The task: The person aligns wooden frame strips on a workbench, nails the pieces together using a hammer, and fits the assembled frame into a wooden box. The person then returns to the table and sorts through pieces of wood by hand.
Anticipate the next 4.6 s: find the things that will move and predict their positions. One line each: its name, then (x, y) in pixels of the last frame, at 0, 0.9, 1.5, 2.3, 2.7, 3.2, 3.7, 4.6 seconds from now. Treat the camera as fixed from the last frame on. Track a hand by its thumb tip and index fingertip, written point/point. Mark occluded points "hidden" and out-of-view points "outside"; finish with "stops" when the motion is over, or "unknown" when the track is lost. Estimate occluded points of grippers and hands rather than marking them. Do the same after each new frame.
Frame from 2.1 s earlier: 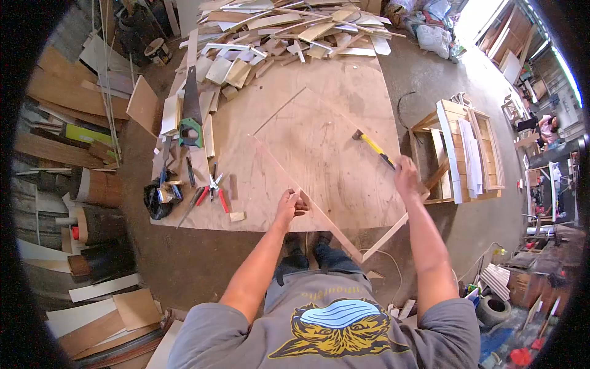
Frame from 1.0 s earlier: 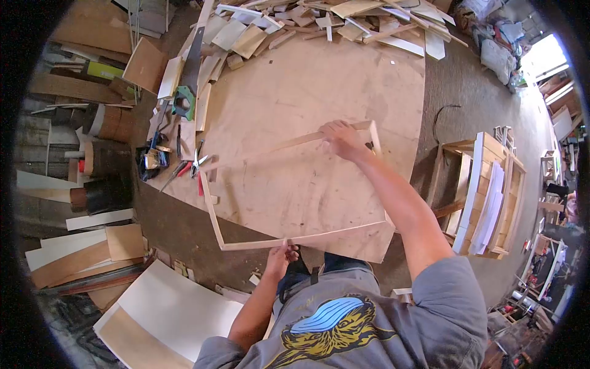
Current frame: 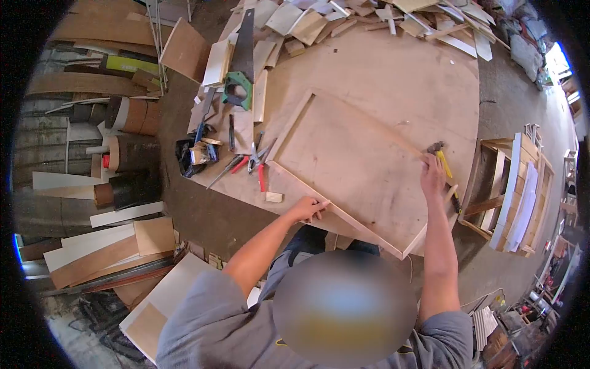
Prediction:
rectangular wooden frame: (358, 170) (353, 167) (359, 171) (374, 177) (374, 177) (404, 191) (422, 199) (426, 195)
small metal nail: hidden hidden hidden hidden hidden (440, 205) (450, 197) hidden
left hand: (328, 203)/(323, 213) (264, 146)/(259, 137) (299, 148)/(293, 135) (382, 159)/(386, 150) (383, 162)/(386, 152) (435, 170)/(436, 161) (452, 165)/(455, 151) (448, 160)/(452, 150)
right hand: (425, 164)/(427, 155) (420, 167)/(424, 160) (426, 168)/(433, 162) (435, 164)/(441, 161) (387, 183)/(390, 180) (438, 207)/(440, 205) (450, 201)/(454, 196) (449, 195)/(450, 194)

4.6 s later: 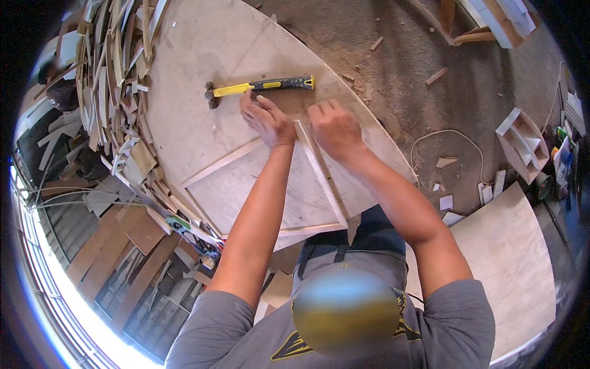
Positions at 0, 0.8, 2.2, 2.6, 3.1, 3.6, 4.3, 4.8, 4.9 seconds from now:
rectangular wooden frame: (265, 187) (266, 180) (260, 172) (260, 179) (260, 185) (256, 189) (263, 189) stops
yellow and black hammer: (257, 87) (257, 87) (257, 87) (257, 87) (254, 88) (284, 64) (350, 152) (342, 153) (337, 154)
right hand: (315, 121)/(317, 118) (310, 122)/(313, 121) (308, 123)/(308, 121) (306, 124)/(307, 119) (298, 96)/(289, 81) (313, 82)/(317, 72) (349, 197)/(361, 173) (341, 197)/(352, 175) (340, 197)/(350, 174)

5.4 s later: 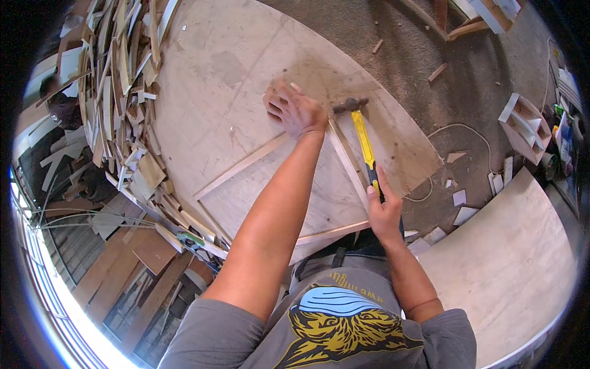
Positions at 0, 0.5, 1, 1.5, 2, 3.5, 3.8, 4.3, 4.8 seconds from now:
yellow and black hammer: (364, 147) (364, 147) (362, 148) (363, 147) (365, 147) (369, 143) (374, 140) (383, 143) (368, 146)
right hand: (373, 188)/(381, 164) (374, 188)/(382, 164) (372, 187)/(379, 164) (371, 188)/(379, 165) (371, 188)/(380, 165) (371, 186)/(379, 164) (377, 185)/(384, 163) (384, 185)/(395, 163) (373, 187)/(383, 165)

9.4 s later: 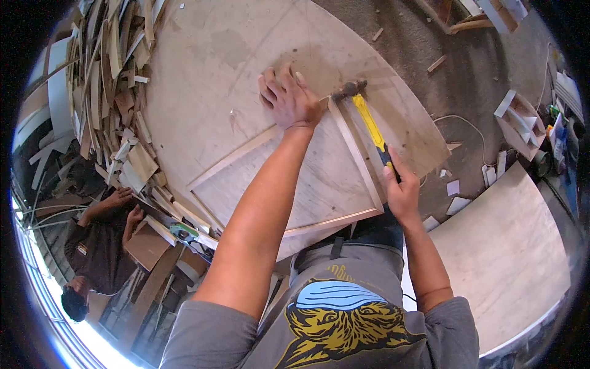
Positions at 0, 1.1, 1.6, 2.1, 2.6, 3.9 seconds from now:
rectangular wooden frame: (289, 172) (274, 189) (266, 196) (263, 200) (248, 207) (166, 242)
yellow and black hammer: (371, 126) (250, 59) (260, 58) stops
left hand: (301, 79)/(286, 65) (270, 232)/(260, 234) (272, 231)/(275, 233) (268, 231)/(273, 232) (238, 238)/(243, 231) (170, 306)/(159, 298)
right hand: (388, 169)/(391, 146) (287, 99)/(281, 84) (291, 135)/(277, 122) (290, 121)/(281, 117) (294, 119)/(291, 115) (331, 179)/(330, 161)

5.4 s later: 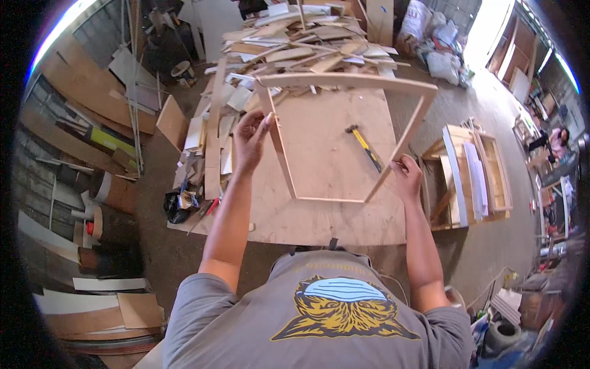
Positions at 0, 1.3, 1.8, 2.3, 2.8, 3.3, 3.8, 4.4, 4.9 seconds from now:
rectangular wooden frame: (339, 143) (339, 142) (344, 139) (350, 136) (333, 152) (346, 140) (322, 174) (305, 174) (308, 175)
left hand: (270, 119)/(270, 111) (298, 108)/(297, 88) (245, 102)/(252, 93) (233, 107)/(243, 102) (233, 109)/(247, 108) (237, 99)/(237, 91) (273, 120)/(264, 118) (278, 126)/(270, 128) (288, 127)/(279, 124)
right hand: (392, 163)/(395, 157) (413, 144)/(413, 138) (419, 153)/(425, 146) (413, 158)/(420, 150) (393, 176)/(402, 164) (410, 136)/(418, 121) (359, 137)/(361, 131) (337, 142)/(341, 140) (345, 142)/(350, 139)

